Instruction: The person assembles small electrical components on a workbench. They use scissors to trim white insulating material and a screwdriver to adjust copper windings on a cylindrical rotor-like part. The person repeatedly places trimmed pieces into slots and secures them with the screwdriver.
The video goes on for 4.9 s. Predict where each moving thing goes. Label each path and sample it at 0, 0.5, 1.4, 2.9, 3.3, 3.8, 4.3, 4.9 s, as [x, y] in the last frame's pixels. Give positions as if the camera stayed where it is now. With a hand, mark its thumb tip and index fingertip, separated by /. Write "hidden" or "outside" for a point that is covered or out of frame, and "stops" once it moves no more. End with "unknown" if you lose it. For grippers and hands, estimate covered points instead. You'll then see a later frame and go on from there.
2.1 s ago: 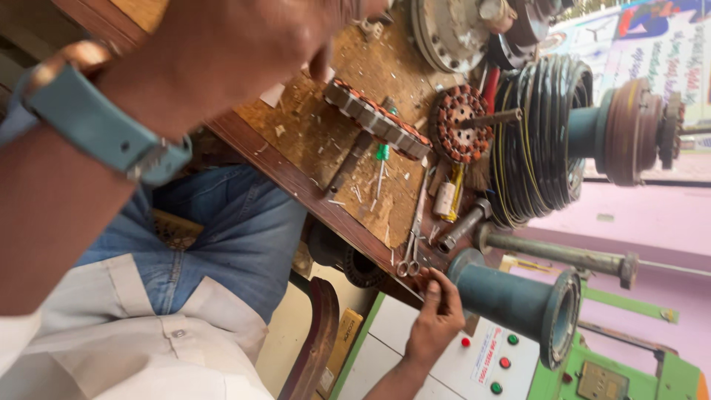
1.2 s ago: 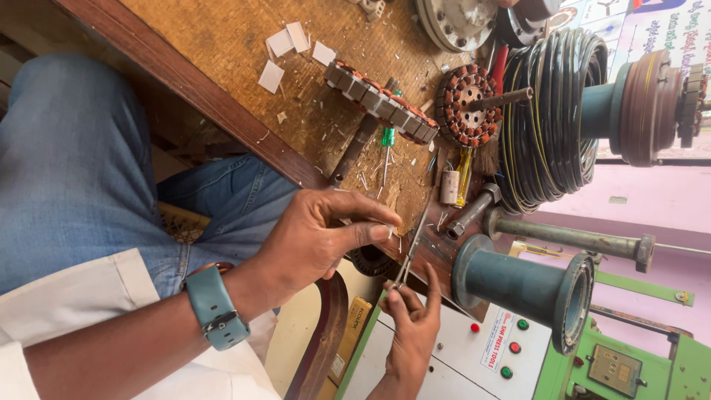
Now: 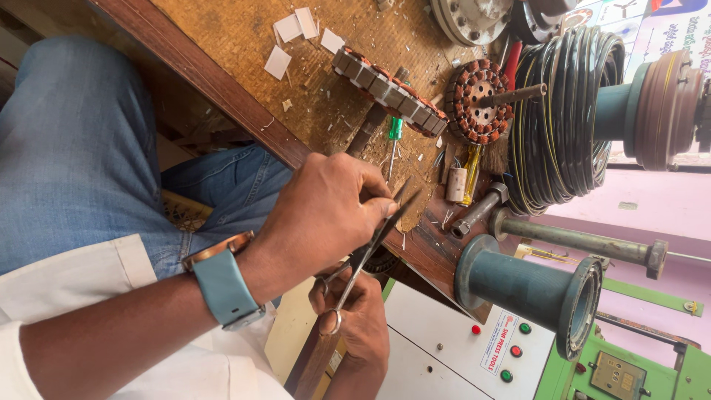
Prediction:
metal scissors: [371, 249] [411, 255] [407, 235] stops
copper-wound stator with steel rim and shaft: [390, 92] [390, 92] [390, 92] [390, 92] [434, 100] [410, 100] [414, 105] [396, 96]
small white insulation piece: [397, 209] [400, 225] [416, 234] [492, 245] [490, 182] [429, 123] [434, 133] [425, 112]
left hand: [391, 205]/[387, 198] [393, 220]/[398, 222] [402, 242]/[420, 229] [426, 94]/[480, 77] [435, 111]/[524, 11] [393, 102]/[473, 32] [415, 122]/[438, 97] [393, 96]/[426, 64]
right hand: [327, 322]/[312, 277] [376, 294]/[387, 262] [417, 245]/[434, 237] [497, 258]/[508, 240] [494, 185]/[503, 184] [432, 123]/[444, 130] [436, 134]/[448, 143] [430, 115]/[433, 123]

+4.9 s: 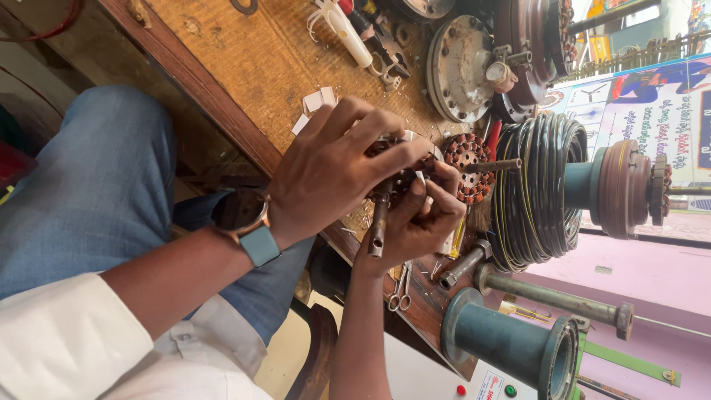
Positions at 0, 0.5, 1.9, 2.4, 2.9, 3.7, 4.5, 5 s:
copper-wound stator with steel rim and shaft: [398, 164] [393, 181] [401, 201] [404, 196] [406, 196] [410, 196] stops
small white insulation piece: [420, 178] [405, 204] [436, 228] [429, 212] [427, 213] [428, 209] [424, 208] [416, 215]
left hand: [394, 162]/[423, 140] [381, 189]/[416, 184] [404, 221]/[411, 187] [405, 210]/[401, 182] [408, 207]/[398, 184] [412, 208]/[400, 187] [405, 205]/[403, 186] [410, 205]/[409, 181]
right hand: [424, 181]/[426, 187] [407, 209]/[411, 214] [437, 220]/[449, 235] [431, 216]/[442, 221] [436, 214]/[441, 216] [431, 215]/[443, 211] [427, 219]/[435, 213] [425, 218]/[433, 209]

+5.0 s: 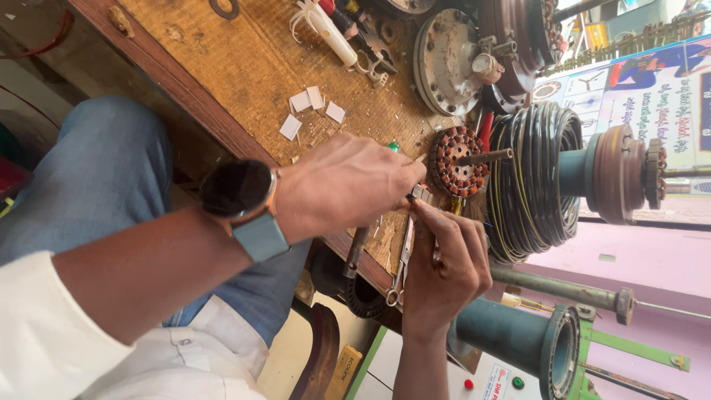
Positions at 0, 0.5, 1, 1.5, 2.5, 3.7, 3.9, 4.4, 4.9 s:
copper-wound stator with steel rim and shaft: [404, 191] [387, 197] [375, 215] [376, 223] [373, 236] [392, 222] [386, 223] [389, 189] [384, 180]
small white insulation piece: [408, 209] [401, 216] [394, 229] [388, 239] hidden hidden hidden hidden hidden
green-handled screwdriver: [393, 148] [393, 148] [393, 148] [393, 148] [393, 148] [393, 148] [393, 148] [447, 192] [474, 221]
left hand: [402, 200]/[400, 176] [391, 227]/[412, 171] [388, 239]/[392, 187] [387, 249]/[386, 200] [382, 240]/[377, 215] [394, 234]/[414, 205] [376, 220]/[400, 205] [389, 219]/[412, 175] [393, 203]/[400, 179]
right hand: [418, 212]/[425, 202] [402, 222]/[426, 192] [394, 234]/[421, 202] [389, 242]/[416, 212] [386, 250]/[406, 230] [410, 235]/[421, 215] [440, 206]/[426, 188] [444, 208]/[450, 186] [504, 232]/[542, 216]

